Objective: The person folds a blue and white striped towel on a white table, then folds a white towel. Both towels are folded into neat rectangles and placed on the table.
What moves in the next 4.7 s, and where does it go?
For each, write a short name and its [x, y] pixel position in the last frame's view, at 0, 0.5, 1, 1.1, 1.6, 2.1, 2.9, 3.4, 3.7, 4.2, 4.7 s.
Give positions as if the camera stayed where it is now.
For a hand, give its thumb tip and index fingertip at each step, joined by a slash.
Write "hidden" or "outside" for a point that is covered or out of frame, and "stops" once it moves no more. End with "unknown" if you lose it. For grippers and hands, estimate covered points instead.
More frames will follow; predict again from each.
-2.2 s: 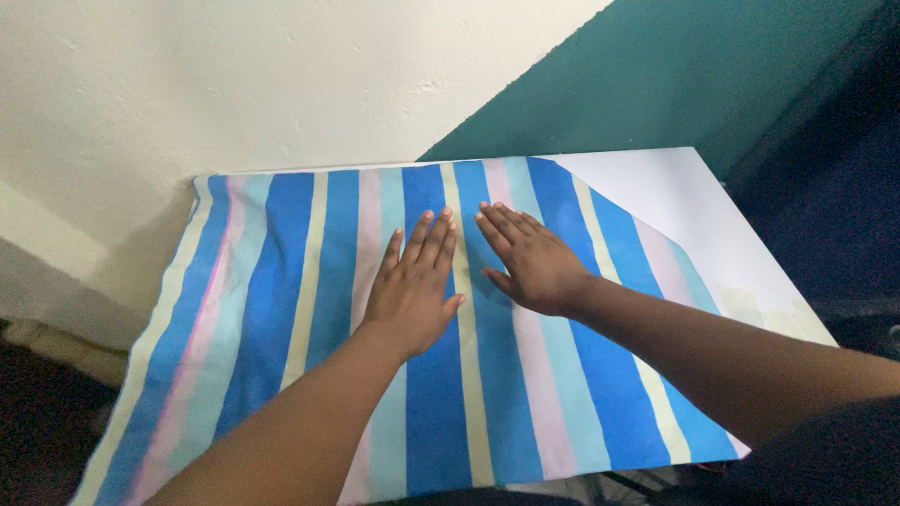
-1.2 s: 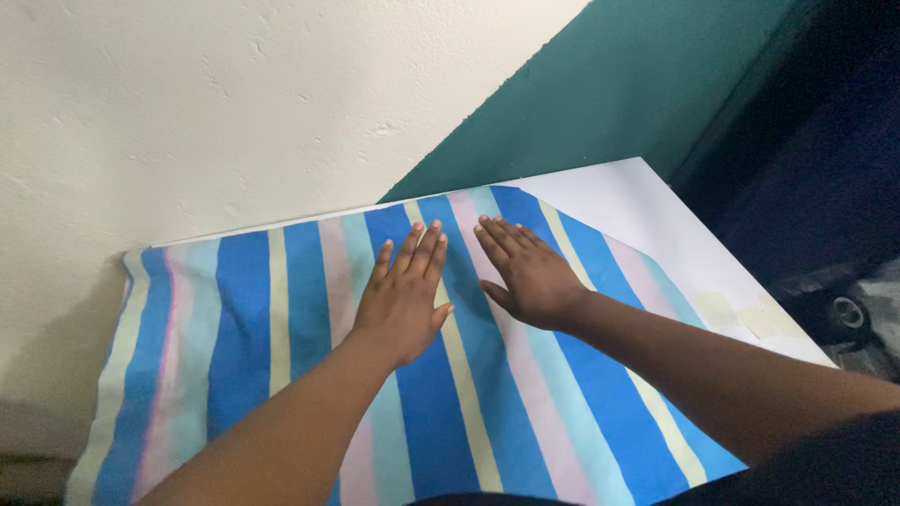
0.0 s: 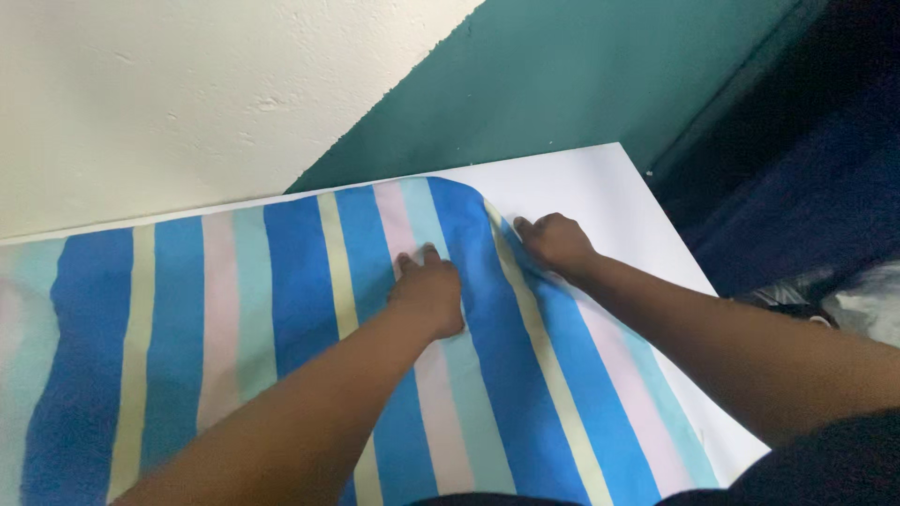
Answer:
blue striped towel: [316, 344] [308, 344] [320, 338] [319, 336] [318, 329] [305, 330] [327, 361] [340, 377] [339, 385] [348, 386] [373, 372]
left hand: [451, 325]/[441, 270] [442, 300]/[409, 245] [458, 324]/[411, 254] [460, 321]/[407, 247] [456, 316]/[417, 246] [445, 326]/[410, 249] [369, 334]/[325, 296] [202, 459]/[123, 429] [195, 473]/[117, 441] [422, 478]/[418, 402] [444, 465]/[444, 387]
right hand: [518, 223]/[536, 249] [450, 276]/[463, 255] [575, 137]/[570, 126] [590, 143]/[596, 120] [582, 182]/[586, 189] [574, 171]/[570, 149] [524, 312]/[539, 270] outside/[268, 446] [336, 472]/[337, 404] [498, 428]/[499, 374] [532, 409]/[523, 367]

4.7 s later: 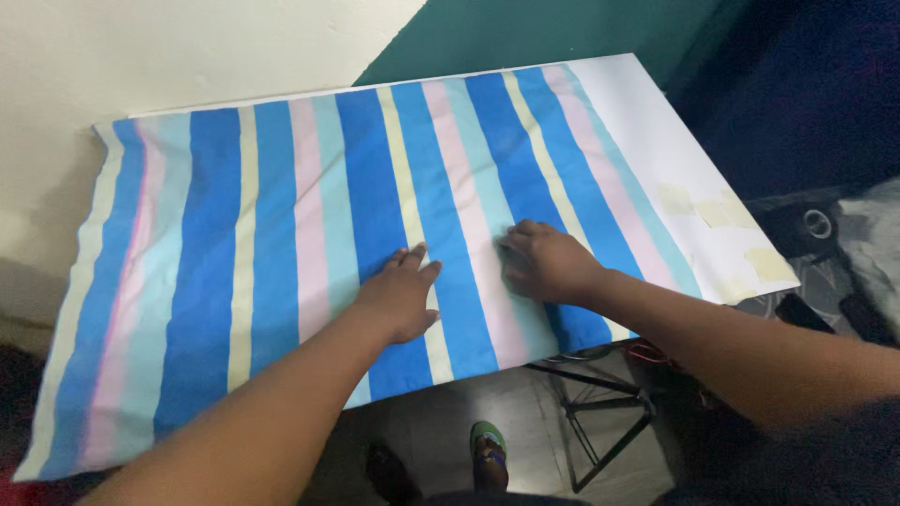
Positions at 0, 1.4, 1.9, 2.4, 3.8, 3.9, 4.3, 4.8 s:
blue striped towel: [377, 236] [277, 239] [277, 239] [277, 239] [321, 248] [329, 252] [357, 242] [385, 241]
right hand: [511, 278]/[506, 246] [445, 53]/[449, 54] [417, 65]/[423, 63] [369, 69]/[375, 61] [484, 253]/[479, 219] [519, 253]/[519, 222] [626, 264]/[647, 234] [585, 225]/[586, 184]

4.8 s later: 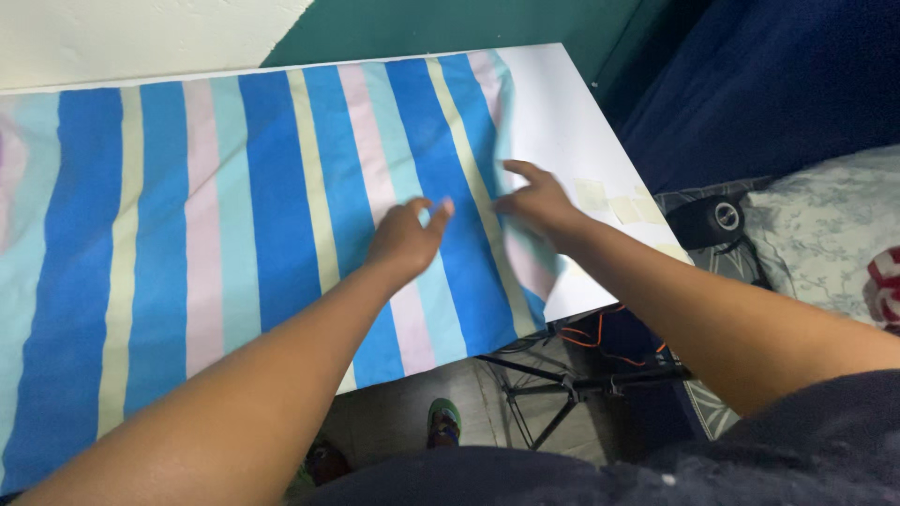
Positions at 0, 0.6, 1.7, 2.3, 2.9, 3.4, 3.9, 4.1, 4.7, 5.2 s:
blue striped towel: [267, 225] [112, 260] outside outside outside outside [34, 259] [24, 257] [183, 220] [134, 226]
left hand: [450, 208]/[425, 206] [278, 211]/[267, 180] [89, 260]/[128, 244] outside outside outside [54, 254]/[73, 211] [111, 261]/[118, 214] [192, 260]/[191, 205] [49, 274]/[11, 261]
right hand: [495, 211]/[500, 168] [283, 237]/[298, 234] [204, 102]/[192, 96] outside/[7, 57] outside [131, 158]/[146, 140] [246, 191]/[273, 183] [245, 180]/[263, 174] [390, 161]/[410, 155] [153, 194]/[163, 189]

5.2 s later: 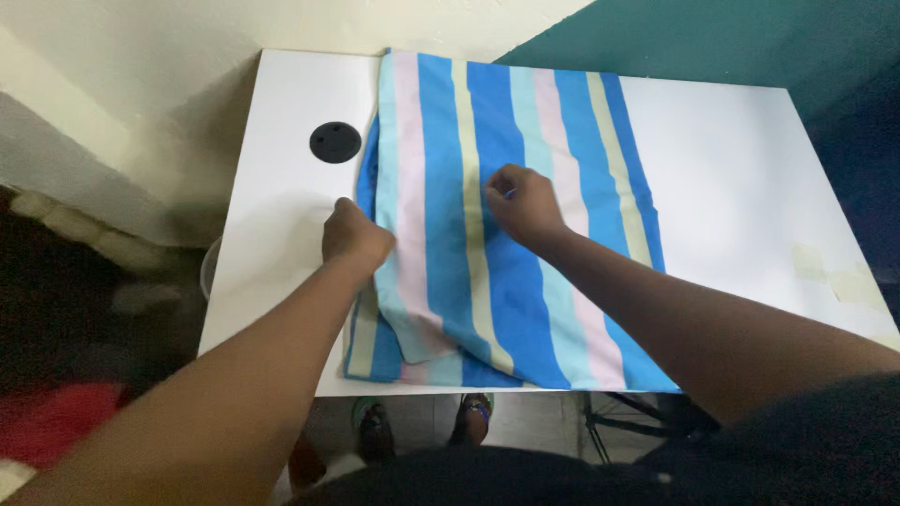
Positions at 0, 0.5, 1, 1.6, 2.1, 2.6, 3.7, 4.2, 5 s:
blue striped towel: [513, 225] [483, 234] [460, 255] [483, 242] [486, 245] [492, 243] [496, 232] [478, 237] [505, 274]
left hand: [386, 238]/[356, 218] [389, 244]/[394, 228] [379, 219]/[360, 213] [380, 210]/[360, 183] [387, 188]/[366, 175] [414, 174]/[404, 172] [381, 271]/[387, 217] [381, 315]/[349, 316] [363, 342]/[352, 358]
right hand: [491, 191]/[492, 186] [421, 191]/[400, 151] [402, 185]/[405, 177] [446, 166]/[433, 159] [438, 160]/[418, 134] [435, 156]/[420, 132] [401, 181]/[396, 152] [427, 245]/[424, 238] [453, 336]/[459, 326]

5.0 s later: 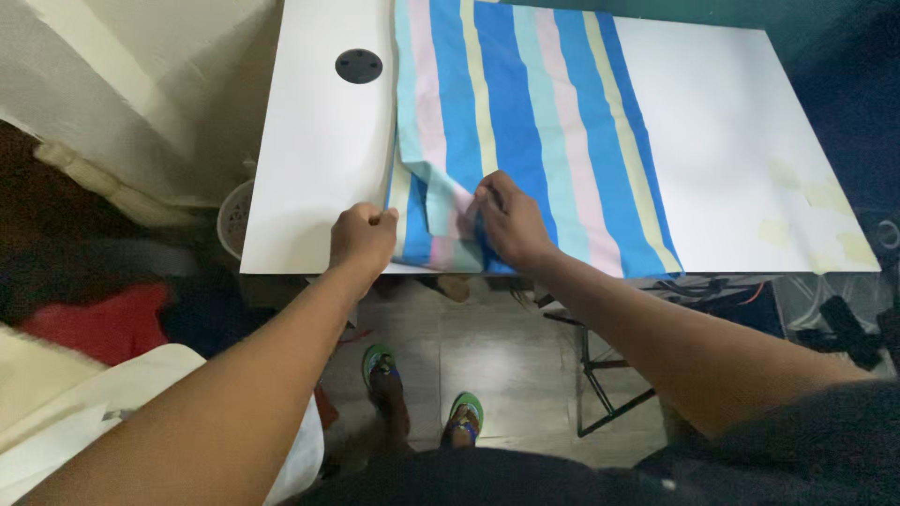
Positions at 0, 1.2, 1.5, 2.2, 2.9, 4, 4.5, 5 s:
blue striped towel: [520, 141] [555, 144] [553, 149] [546, 153] [548, 139] [540, 107] [533, 99] [541, 96]
left hand: [394, 215]/[383, 231] [432, 230]/[430, 222] [420, 250]/[413, 222] [430, 167]/[407, 158] [429, 2]/[419, 5] outside [479, 26]/outside [491, 123]/[466, 73]
right hand: [477, 196]/[480, 194] [634, 265]/[632, 233] [669, 281]/[666, 239] [664, 183]/[664, 169] [651, 40]/[650, 25] outside [627, 22]/outside [590, 90]/[599, 57]

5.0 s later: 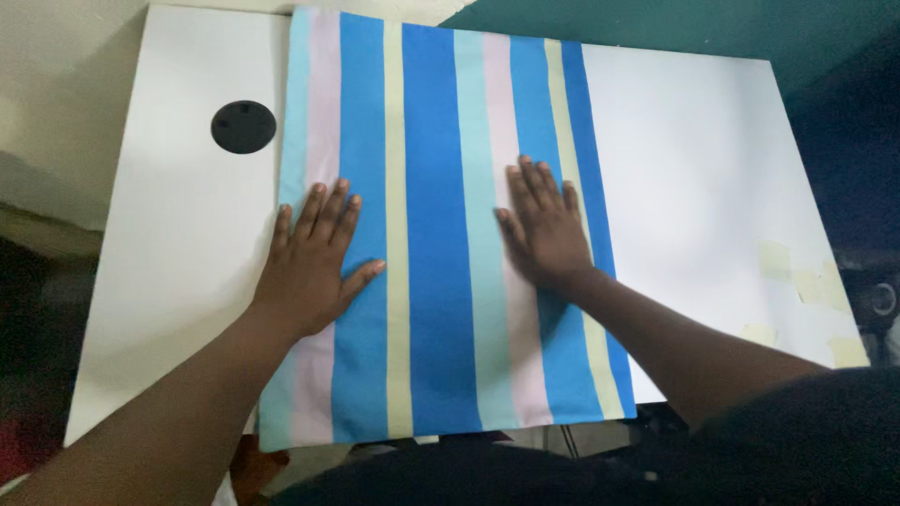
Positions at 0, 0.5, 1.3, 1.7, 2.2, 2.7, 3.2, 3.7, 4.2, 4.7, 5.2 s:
blue striped towel: [443, 218] [460, 206] [451, 264] [464, 270] [477, 196] [474, 160] [461, 157] [457, 175] [453, 156] [438, 157] [433, 158]
left hand: [378, 258]/[351, 194] [361, 309]/[361, 254] [343, 368]/[359, 361] [327, 327]/[328, 307] [322, 226]/[329, 197] [345, 132]/[330, 126] [337, 99]/[319, 90] [341, 132]/[322, 118] [304, 81]/[281, 77] [266, 59]/[244, 44] [291, 55]/[244, 51]
right hand: [502, 210]/[519, 163] [583, 276]/[598, 244] [529, 410]/[515, 369] [645, 325]/[635, 311] [638, 202]/[634, 197] [638, 138]/[631, 141] [627, 129]/[625, 125] [605, 129]/[604, 119] [597, 107]/[611, 111] [596, 62]/[593, 66] [586, 85]/[610, 107]

